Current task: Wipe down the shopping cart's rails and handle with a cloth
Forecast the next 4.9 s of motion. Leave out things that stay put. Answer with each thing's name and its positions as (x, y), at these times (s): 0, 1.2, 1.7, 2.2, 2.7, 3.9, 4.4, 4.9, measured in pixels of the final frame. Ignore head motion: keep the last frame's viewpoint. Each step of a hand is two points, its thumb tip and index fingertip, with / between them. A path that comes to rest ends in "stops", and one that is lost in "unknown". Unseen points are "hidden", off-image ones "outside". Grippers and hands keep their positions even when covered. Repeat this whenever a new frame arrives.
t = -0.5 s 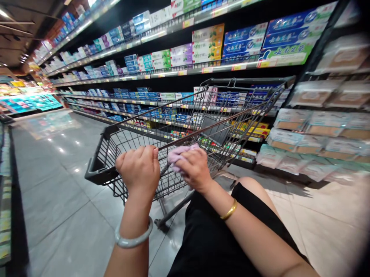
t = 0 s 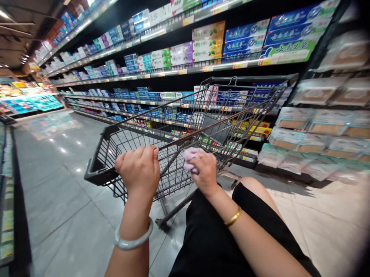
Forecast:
lilac cloth: (191, 158) (190, 167) (196, 168) (168, 147) (149, 148) (151, 190) (162, 172) (164, 169)
dark wire shopping cart: (183, 136) (183, 139) (184, 140) (188, 138) (189, 137) (178, 144) (177, 143) (180, 143)
left hand: (156, 150)/(154, 152) (156, 150)/(155, 152) (156, 150)/(154, 153) (156, 151)/(155, 152) (123, 158)/(122, 170) (125, 160)/(123, 173) (125, 161)/(120, 174) (122, 164)/(116, 179)
right hand: (189, 165)/(184, 161) (191, 177)/(184, 172) (199, 177)/(191, 173) (169, 157)/(163, 155) (147, 161)/(141, 158) (144, 208)/(143, 207) (163, 185)/(161, 184) (162, 176)/(159, 174)

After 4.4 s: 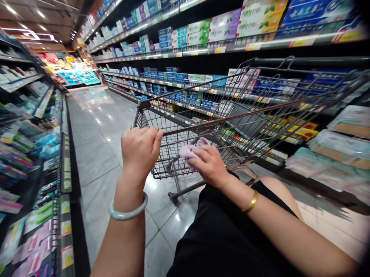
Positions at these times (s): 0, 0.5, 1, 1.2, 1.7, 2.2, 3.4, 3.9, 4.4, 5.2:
lilac cloth: (190, 152) (193, 148) (187, 154) (186, 156) (187, 158) (191, 153) (225, 132) (238, 137) (239, 148) (251, 142)
dark wire shopping cart: (213, 125) (215, 126) (197, 131) (194, 130) (189, 124) (189, 116) (197, 109) (206, 110) (203, 114) (213, 111)
left hand: (162, 133)/(155, 144) (160, 135)/(152, 147) (154, 150)/(146, 163) (152, 150)/(145, 164) (159, 148)/(152, 158) (185, 135)/(176, 134) (223, 121)/(209, 127) (240, 119)/(234, 115) (222, 121)/(209, 129) (248, 116)/(230, 123)
right hand: (190, 163)/(187, 162) (191, 155)/(188, 152) (183, 165)/(180, 160) (184, 166)/(183, 162) (186, 164)/(182, 159) (191, 159)/(188, 152) (222, 137)/(227, 126) (238, 138)/(239, 133) (240, 139)/(240, 140) (252, 140)/(257, 137)

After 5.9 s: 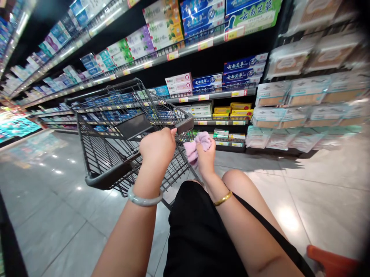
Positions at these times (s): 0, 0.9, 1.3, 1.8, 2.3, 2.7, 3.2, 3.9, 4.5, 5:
lilac cloth: (196, 147) (197, 151) (199, 152) (199, 153) (198, 152) (200, 148) (202, 135) (190, 143) (194, 144) (194, 146)
dark wire shopping cart: (132, 138) (136, 137) (137, 136) (143, 134) (141, 134) (145, 133) (143, 133) (144, 131) (145, 131) (148, 129)
left hand: (173, 130)/(165, 138) (179, 125)/(172, 133) (178, 126)/(174, 124) (150, 145)/(146, 155) (160, 141)/(154, 148) (169, 135)/(162, 142) (171, 133)/(166, 141) (174, 132)/(169, 139) (175, 131)/(169, 139) (170, 133)/(170, 131)
right hand: (197, 144)/(203, 138) (200, 150)/(204, 144) (201, 152)/(205, 146) (200, 153)/(206, 149) (199, 152)/(203, 146) (201, 149)/(204, 142) (203, 137)/(206, 128) (191, 148)/(191, 138) (194, 149)/(195, 140) (194, 150)/(195, 140)

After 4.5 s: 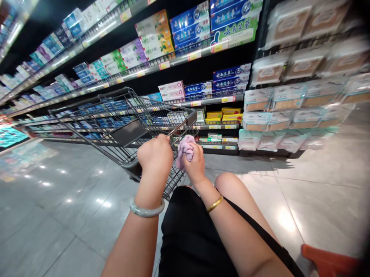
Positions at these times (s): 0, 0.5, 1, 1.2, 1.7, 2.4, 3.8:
lilac cloth: (186, 149) (185, 151) (181, 154) (196, 154) (193, 155) (189, 149) (190, 153)
dark wire shopping cart: (136, 139) (138, 138) (140, 137) (139, 137) (140, 137) (144, 135) (145, 136)
left hand: (165, 139)/(161, 145) (160, 140)/(161, 138) (147, 150)/(142, 163) (150, 149)/(142, 162) (161, 145)/(151, 157) (171, 141)/(160, 152) (170, 141)/(160, 152)
right hand: (186, 155)/(186, 145) (186, 156)/(187, 146) (181, 159)/(182, 149) (195, 156)/(198, 149) (193, 156)/(196, 148) (189, 154)/(191, 145) (190, 156)/(194, 148)

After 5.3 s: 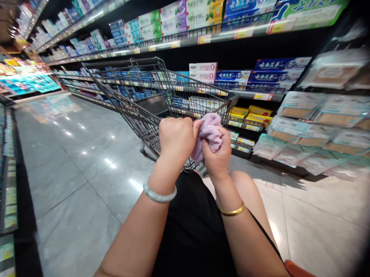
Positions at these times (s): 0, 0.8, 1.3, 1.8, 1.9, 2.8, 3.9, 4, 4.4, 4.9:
lilac cloth: (208, 134) (212, 134) (207, 134) (212, 138) (214, 137) (221, 132) (244, 135) (245, 136) (240, 141) (240, 137)
left hand: (202, 121)/(188, 130) (202, 121)/(189, 130) (202, 121)/(188, 130) (203, 122)/(188, 131) (203, 122)/(188, 131) (194, 120)/(191, 120) (233, 121)/(214, 124) (235, 121)/(215, 124) (232, 120)/(213, 125) (228, 123)/(209, 129)
right hand: (206, 142)/(212, 130) (210, 137)/(219, 125) (207, 140)/(210, 126) (211, 141)/(216, 129) (214, 140)/(219, 129) (221, 137)/(228, 125) (241, 135)/(248, 126) (244, 135)/(252, 125) (240, 137)/(246, 127) (237, 137)/(246, 127)

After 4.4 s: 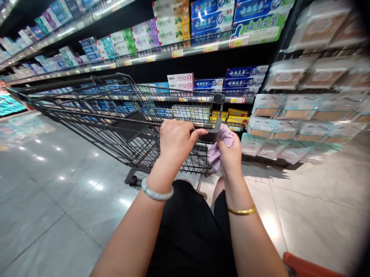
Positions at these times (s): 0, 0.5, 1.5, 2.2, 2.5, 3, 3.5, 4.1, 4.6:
lilac cloth: (220, 145) (219, 142) (214, 150) (216, 148) (213, 159) (213, 148) (185, 147) (202, 143) (200, 148)
dark wire shopping cart: (133, 125) (132, 125) (116, 136) (110, 138) stops
left hand: (207, 129)/(192, 134) (203, 132)/(188, 139) (167, 129)/(162, 137) (168, 127)/(163, 134) stops
right hand: (220, 142)/(224, 131) (216, 142)/(222, 132) (211, 146)/(212, 138) (216, 146)/(217, 135) (212, 156)/(211, 149) (215, 147)/(218, 138) (192, 154)/(187, 144) (202, 150)/(200, 141) (202, 151)/(200, 143)

